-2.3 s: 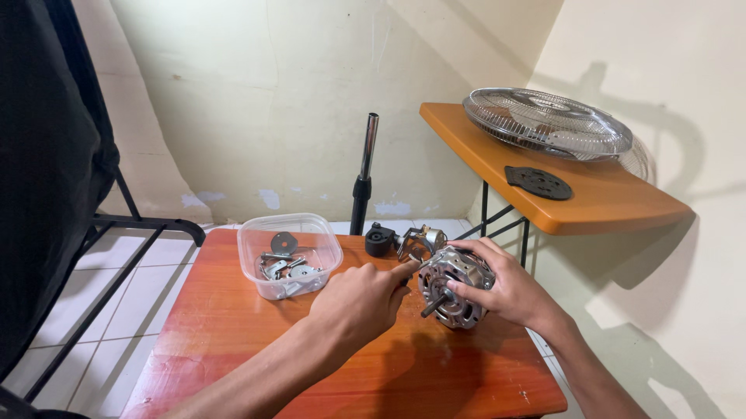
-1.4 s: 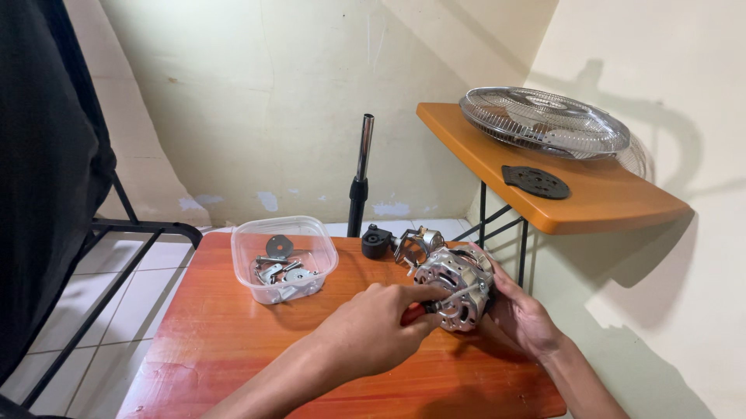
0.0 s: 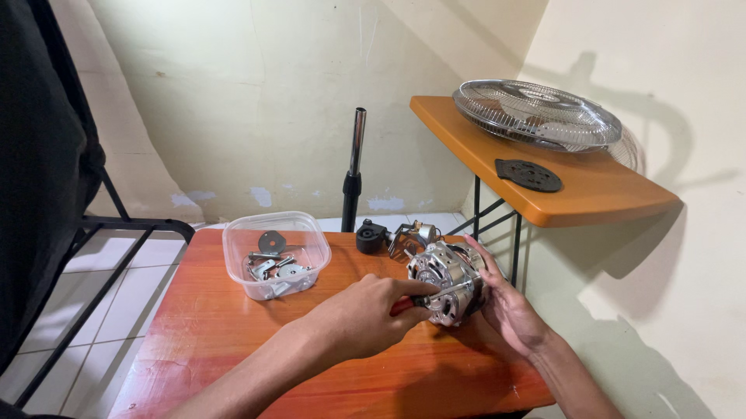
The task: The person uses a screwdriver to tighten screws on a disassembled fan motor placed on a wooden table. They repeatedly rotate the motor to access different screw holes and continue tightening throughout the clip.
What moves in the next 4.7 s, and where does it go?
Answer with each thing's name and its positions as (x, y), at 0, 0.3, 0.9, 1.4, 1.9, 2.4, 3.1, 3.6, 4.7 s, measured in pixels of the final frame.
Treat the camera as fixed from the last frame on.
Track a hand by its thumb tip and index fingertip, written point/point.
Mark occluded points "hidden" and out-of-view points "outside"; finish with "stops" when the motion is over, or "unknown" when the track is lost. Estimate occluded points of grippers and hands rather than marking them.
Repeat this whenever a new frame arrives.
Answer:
red-handled screwdriver: (418, 300) (411, 296) (385, 280) (396, 273) (397, 277) (399, 277) stops
left hand: (424, 314)/(434, 294) (421, 308)/(429, 288) (391, 290)/(402, 276) (405, 282)/(411, 264) stops
right hand: (484, 270)/(468, 238) (451, 257)/(450, 243) (450, 284)/(450, 248) stops

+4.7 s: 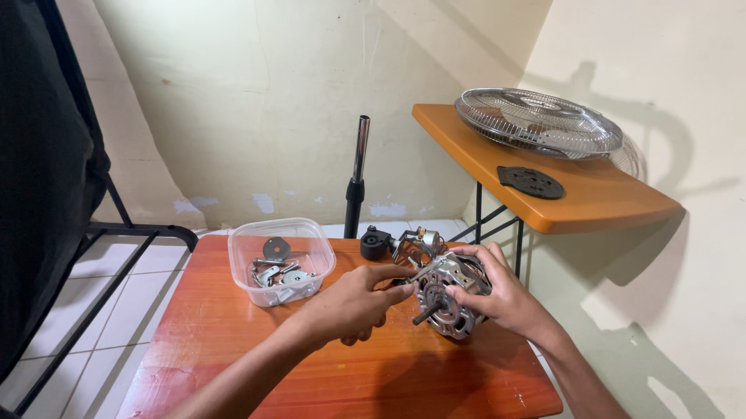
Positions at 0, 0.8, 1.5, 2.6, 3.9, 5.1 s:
silver fan motor: (453, 296) (452, 292) (452, 291) (470, 277) (441, 279) (444, 282)
red-handled screwdriver: (402, 283) (408, 276) (410, 275) (400, 247) (417, 265) (422, 262)
left hand: (409, 289)/(411, 274) (403, 293)/(414, 269) (400, 295)/(412, 264) (415, 259)/(401, 245) (446, 313)/(418, 244) (445, 320)/(432, 241)
right hand: (451, 292)/(455, 253) (450, 292)/(452, 253) (449, 282)/(453, 250) (487, 253)/(465, 232) (475, 242)/(451, 248) (465, 285)/(456, 262)

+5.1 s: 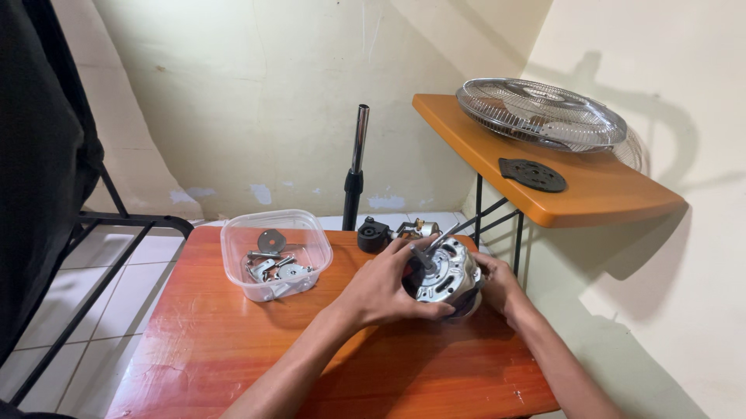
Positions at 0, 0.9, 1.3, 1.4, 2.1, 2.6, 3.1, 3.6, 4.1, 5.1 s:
red-handled screwdriver: (422, 257) (421, 260) (409, 263) (394, 256) (278, 228) (240, 223) (249, 219) stops
left hand: (445, 316)/(432, 235) (438, 262)/(432, 252) (424, 271)/(420, 251) (408, 266)/(403, 246) (281, 241)/(283, 216) (255, 245)/(237, 242) (263, 239)/(250, 221) (267, 241)/(253, 222) (267, 242)/(252, 222) (264, 247)/(250, 229)
right hand: (465, 280)/(456, 257) (481, 253)/(462, 247) (488, 246)/(465, 238) (494, 236)/(478, 224) (342, 259)/(332, 241) (308, 260)/(302, 249) (320, 257)/(309, 248) (311, 265)/(306, 257) (339, 255)/(330, 261) (337, 265)/(329, 272)

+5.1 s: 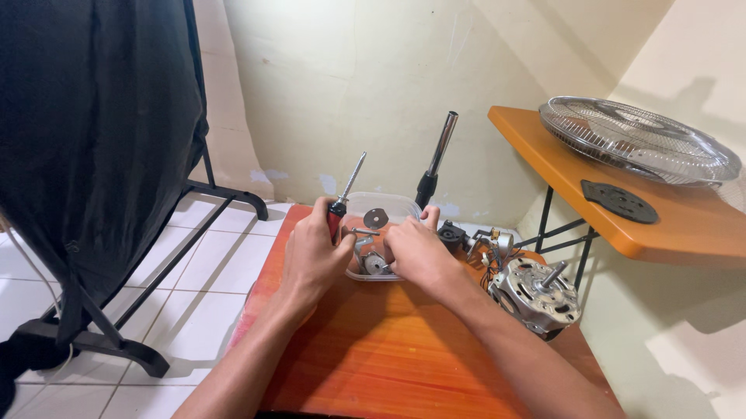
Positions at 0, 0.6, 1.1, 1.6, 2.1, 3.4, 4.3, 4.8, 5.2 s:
red-handled screwdriver: (338, 208) (336, 209) (333, 212) (331, 212) (400, 231) (527, 309) (532, 320) (531, 320) (541, 326)
small metal nut: hidden hidden hidden (383, 244) (461, 247) (538, 344) (520, 348) stops
left hand: (348, 233)/(336, 214) (347, 231)/(333, 213) (344, 227)/(330, 213) (340, 225)/(327, 218) (411, 242)/(402, 226) (530, 326)/(521, 311) (526, 335)/(535, 316) stops
right hand: (406, 261)/(397, 267) (401, 258)/(394, 261) (395, 254)/(393, 259) (387, 248)/(387, 240) (475, 248)/(470, 242) (549, 358)/(543, 335) (534, 362)/(526, 344) (534, 360)/(527, 346) (534, 357)/(531, 339)

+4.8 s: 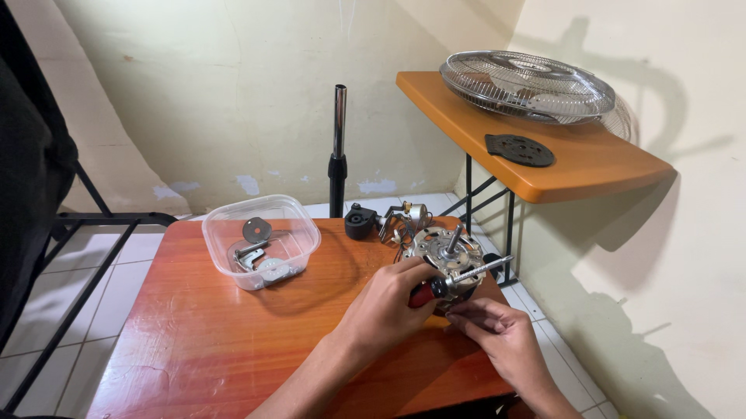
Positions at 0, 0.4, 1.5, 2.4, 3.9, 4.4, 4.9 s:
red-handled screwdriver: (437, 287) (447, 292) (457, 272) (454, 284) (454, 291) (434, 294) (428, 292)
left hand: (435, 302)/(438, 282) (437, 305)/(440, 284) (450, 284)/(437, 273) (443, 293)/(441, 281) (436, 295)/(433, 283) (423, 304)/(433, 283) (420, 305)/(432, 281)

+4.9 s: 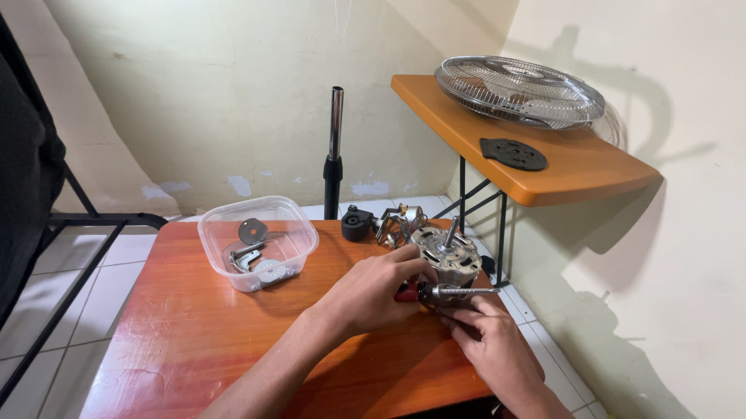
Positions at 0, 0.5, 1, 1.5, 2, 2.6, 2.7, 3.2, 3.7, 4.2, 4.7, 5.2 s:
silver fan motor: (446, 265) (444, 266) (444, 264) (444, 264) (441, 266) (437, 267) (434, 267) (413, 236) (397, 245) (388, 248) stops
red-handled screwdriver: (424, 292) (419, 281) (422, 282) (422, 284) (407, 231) (437, 221) (438, 224) (380, 209) (338, 232) (333, 243) (335, 246) (352, 254)
small metal nut: hidden (443, 316) (445, 305) (443, 306) (453, 304) (449, 258) (449, 250) (446, 213) (433, 229) (420, 270) (412, 270) (412, 272)
left hand: (416, 306)/(429, 281) (417, 295)/(424, 269) (418, 297)/(425, 271) (420, 300)/(426, 271) (413, 248)/(403, 221) (451, 237)/(438, 223) (451, 238)/(433, 232) (400, 211)/(385, 217) (361, 240)/(357, 244) (352, 248)/(347, 250) (353, 247)/(343, 253) (380, 271)/(353, 251)
right hand: (452, 328)/(446, 309) (448, 328)/(449, 315) (451, 320)/(449, 304) (451, 316)/(449, 300) (456, 313)/(457, 302) (481, 278)/(475, 269) (480, 273)/(473, 265) (450, 224)/(449, 217) (433, 238)/(437, 228) (425, 282)/(423, 270) (415, 279)/(416, 265) (418, 284)/(417, 267)

